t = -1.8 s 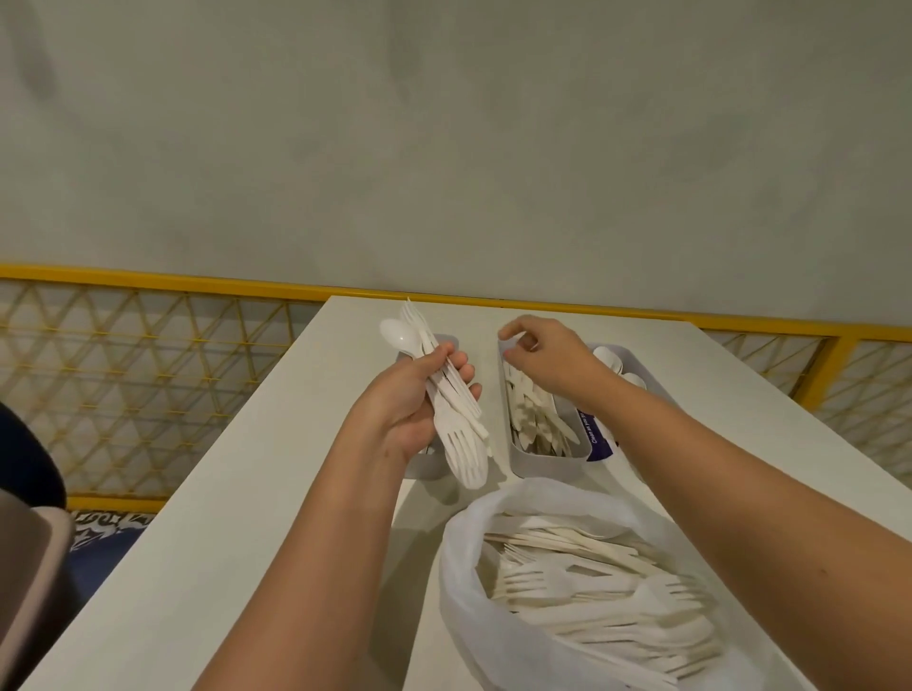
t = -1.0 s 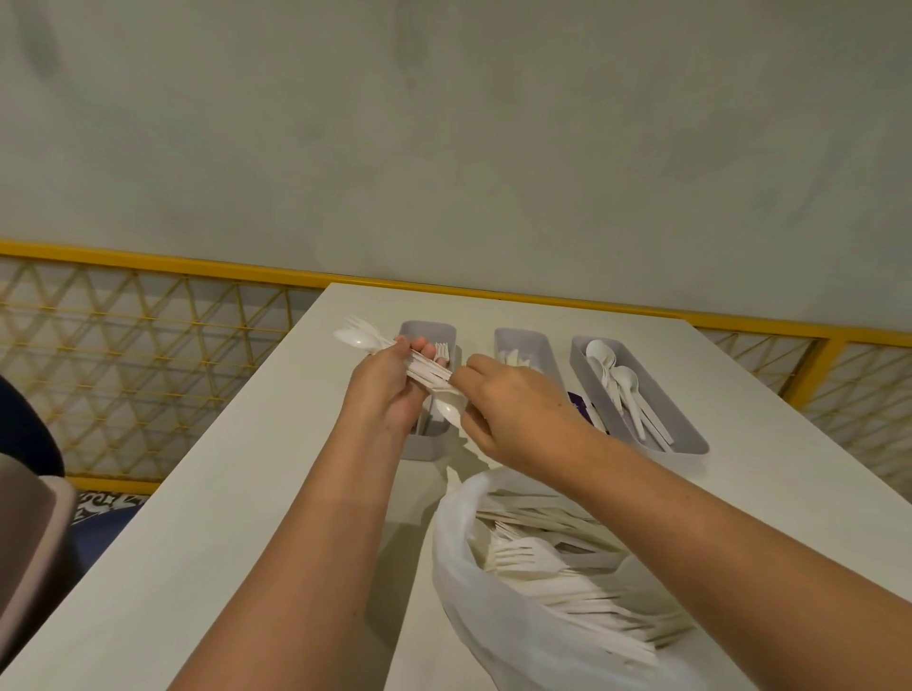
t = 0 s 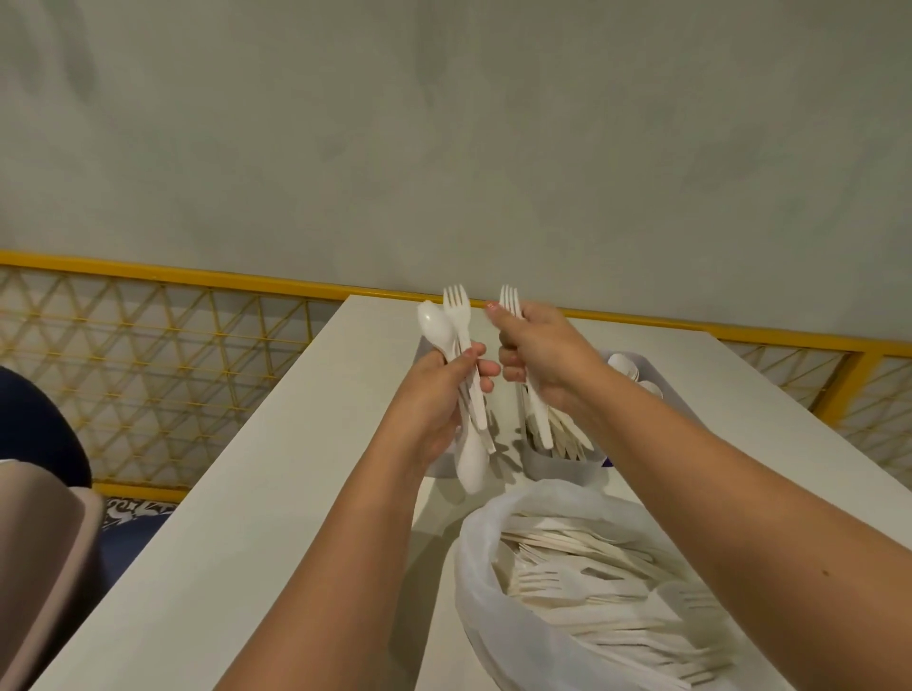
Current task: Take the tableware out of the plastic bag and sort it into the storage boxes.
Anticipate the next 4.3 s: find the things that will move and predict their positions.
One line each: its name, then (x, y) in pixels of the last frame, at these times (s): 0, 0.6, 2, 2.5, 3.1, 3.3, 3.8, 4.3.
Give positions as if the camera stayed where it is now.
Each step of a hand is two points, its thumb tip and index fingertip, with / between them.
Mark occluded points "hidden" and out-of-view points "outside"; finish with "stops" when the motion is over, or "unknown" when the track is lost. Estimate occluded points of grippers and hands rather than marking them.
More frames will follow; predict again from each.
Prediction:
bunch of white plastic cutlery: (462, 388) (371, 378) (425, 388) (461, 397) (424, 374) (421, 365) (448, 406) (479, 414)
pair of white plastic forks: (527, 368) (501, 340) hidden hidden hidden hidden hidden hidden
white plastic spoon: (456, 362) (363, 356) (416, 362) (487, 340) (492, 378) (518, 361) (584, 318) (577, 315)
white plastic spoon: (467, 427) (385, 409) (438, 410) (468, 418) (440, 381) (455, 370) (517, 337) (574, 334)
left hand: (470, 348)/(488, 348) (374, 332)/(396, 337) (425, 331)/(448, 336) (464, 358)/(484, 359) (416, 342)/(423, 340) (403, 340)/(418, 341) (466, 357)/(468, 363) (481, 355)/(501, 373)
right hand: (487, 307)/(488, 323) (489, 306)/(487, 302) (416, 368)/(426, 349) (486, 347)/(487, 354) (466, 423)/(469, 399) (493, 394)/(490, 389) (551, 311)/(547, 317) (569, 298)/(551, 311)

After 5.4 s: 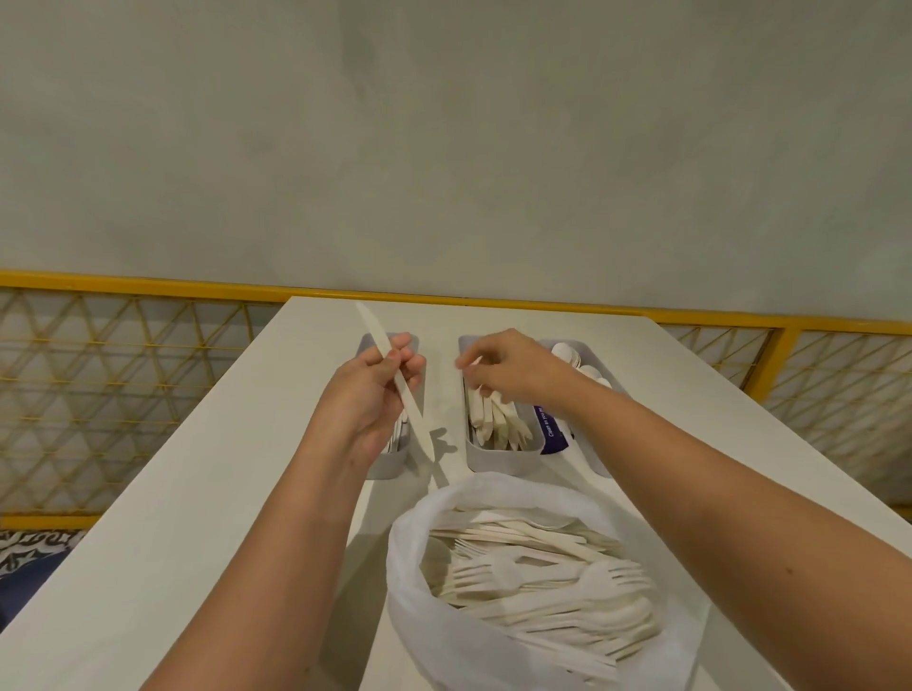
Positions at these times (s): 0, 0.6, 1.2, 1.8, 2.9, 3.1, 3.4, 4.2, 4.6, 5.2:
bunch of white plastic cutlery: (398, 382) (488, 357) (497, 407) hidden hidden hidden hidden hidden hidden hidden
bunch of white plastic knives and spoons: hidden hidden hidden hidden (495, 475) (511, 434) (547, 393) (494, 375) (482, 379) (437, 368)
white plastic spoon: hidden hidden hidden hidden hidden hidden hidden (511, 365) (516, 362) (499, 348)
left hand: (401, 350)/(417, 336) (454, 374)/(465, 355) (484, 424)/(491, 408) (468, 489)/(491, 488) (439, 471)/(472, 461) (454, 460)/(481, 451) (484, 426)/(505, 416) (503, 360)/(538, 367) (501, 355)/(528, 352) (447, 341)/(468, 361)
right hand: (467, 364)/(457, 365) (489, 368)/(488, 375) (511, 383)/(510, 381) (503, 526)/(479, 513) (511, 509)/(516, 505) (520, 463)/(511, 466) (524, 367)/(513, 363) (480, 325)/(462, 331) (500, 317)/(478, 332) (447, 383)/(468, 384)

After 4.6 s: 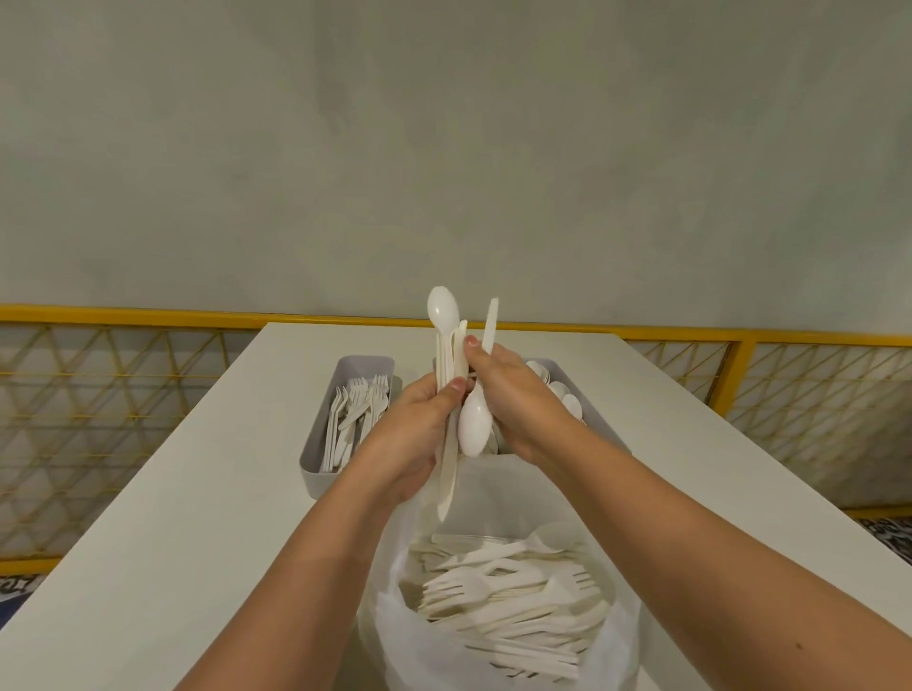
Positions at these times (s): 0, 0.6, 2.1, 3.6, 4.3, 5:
bunch of white plastic knives and spoons: (449, 396) (407, 388) (398, 406) (424, 372) (424, 397) (399, 398)
white plastic spoon: (482, 379) (464, 366) (462, 320) (442, 336) (474, 362) (572, 415)
left hand: (466, 374)/(491, 369) (416, 362)/(436, 379) (407, 377)/(424, 387) (429, 371)/(454, 366) (423, 383)/(448, 393) (399, 378)/(420, 378)
right hand: (465, 338)/(445, 352) (415, 401)/(435, 401) (457, 322)/(436, 321) (416, 354)/(412, 364) (468, 364)/(450, 371) (578, 420)/(577, 421)

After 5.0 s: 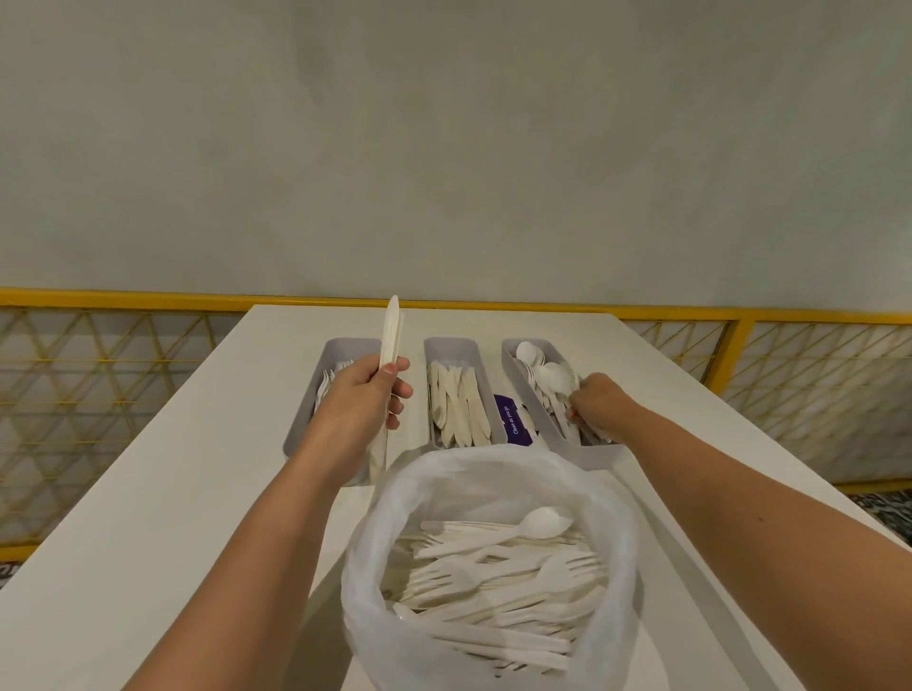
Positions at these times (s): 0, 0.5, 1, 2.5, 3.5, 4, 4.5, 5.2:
white plastic bag of cutlery: (489, 573) (489, 573) (489, 573) (489, 573) (489, 573) (489, 573) (492, 596) (503, 618)
bunch of white plastic knives and spoons: (386, 382) (392, 384) (406, 380) (467, 320) (500, 385) (457, 403) hidden hidden
left hand: (385, 360)/(408, 361) (398, 371)/(417, 361) (412, 374)/(429, 355) (401, 366)/(409, 372) (429, 420)/(440, 393) (439, 445)/(448, 418) (482, 433)/(492, 442) (514, 562)/(496, 526)
right hand: (573, 403)/(573, 404) (493, 349)/(482, 339) (422, 338)/(421, 352) (515, 265)/(486, 278) (489, 367)/(477, 382) (472, 365)/(470, 362) (500, 474)/(485, 479) (520, 591)/(486, 484)

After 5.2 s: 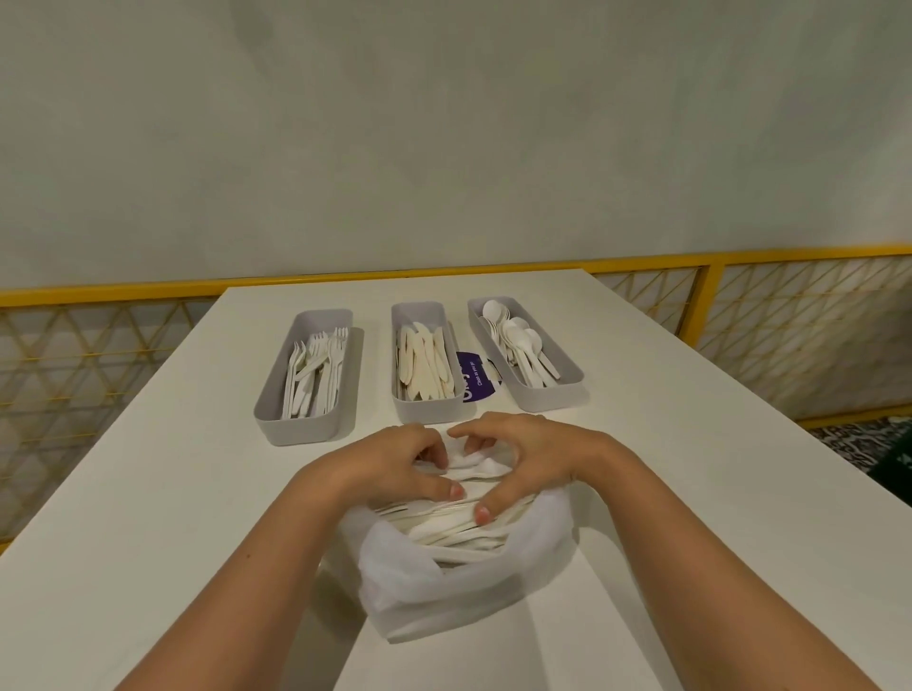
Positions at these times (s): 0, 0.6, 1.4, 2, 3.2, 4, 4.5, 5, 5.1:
white plastic bag of cutlery: (459, 539) (452, 538) (449, 515) stops
bunch of mixed white plastic cutlery: (456, 492) (467, 484) (441, 380) (342, 340) (337, 329) (234, 339) (250, 353) (262, 356) (269, 352)
white plastic fork: hidden hidden (467, 409) (353, 332) (367, 310) (334, 318) (316, 352) (313, 364) hidden
white plastic knife: hidden hidden hidden hidden (344, 310) (235, 323) (251, 334) (265, 334) (271, 333)
left hand: (467, 490)/(454, 464) (469, 497)/(464, 464) (435, 402)/(443, 405) (343, 320)/(361, 321) (349, 313)/(356, 296) (241, 325)/(250, 319) (253, 334)/(272, 330) (264, 339)/(276, 329) (269, 335)/(283, 325)
right hand: (471, 513)/(443, 428) (485, 482)/(468, 438) (528, 368)/(491, 381) (471, 465)/(457, 440) (380, 260)/(378, 242) (388, 316)/(385, 334) (347, 353)/(334, 369) (297, 301)/(300, 322) (269, 301)/(280, 324)

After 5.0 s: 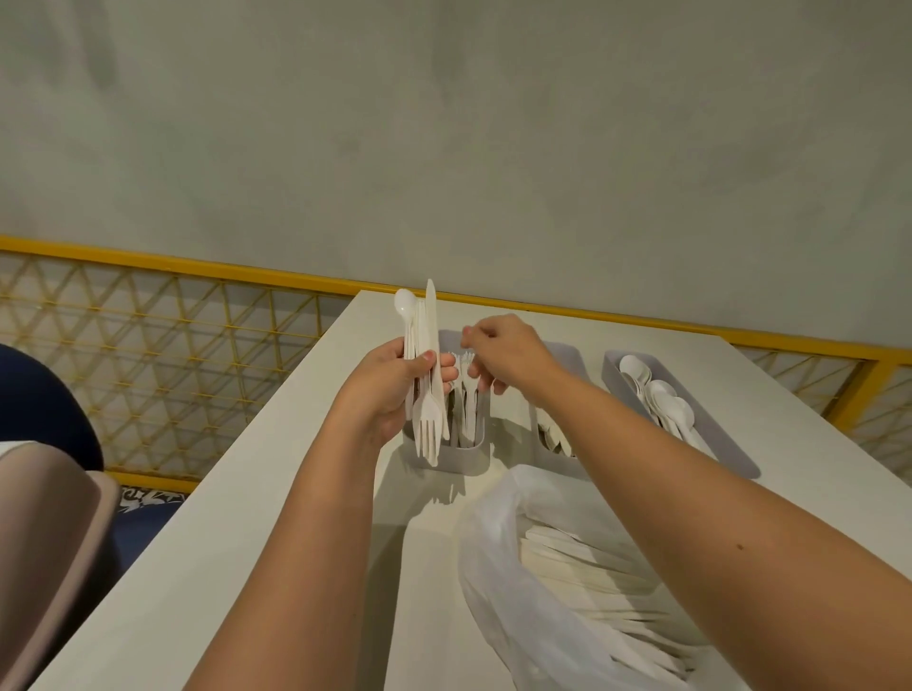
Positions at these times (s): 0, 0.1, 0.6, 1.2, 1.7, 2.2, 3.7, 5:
bunch of mixed white plastic cutlery: (423, 373) (430, 371) (441, 379) (448, 380) (463, 381) (479, 377) (402, 373) (456, 378)
white plastic knife: (435, 353) (440, 354) (516, 329) (581, 340) (558, 404) hidden hidden hidden
white plastic fork: hidden hidden (449, 388) (454, 387) (470, 390) (491, 372) (469, 389) hidden
white plastic knife: hidden hidden hidden hidden hidden hidden (410, 379) (589, 332)
left hand: (432, 358)/(437, 349) (438, 355)/(445, 346) (458, 359)/(467, 355) (464, 353)/(474, 352) (481, 360)/(488, 356) (494, 365)/(508, 364) (411, 349)/(429, 353) (470, 368)/(493, 380)
right hand: (468, 326)/(461, 346) (447, 322)/(447, 346) (518, 307)/(505, 318) (579, 337)/(573, 329) (551, 352)/(532, 355) (512, 318)/(507, 334) (468, 385)/(473, 379) (597, 326)/(579, 321)

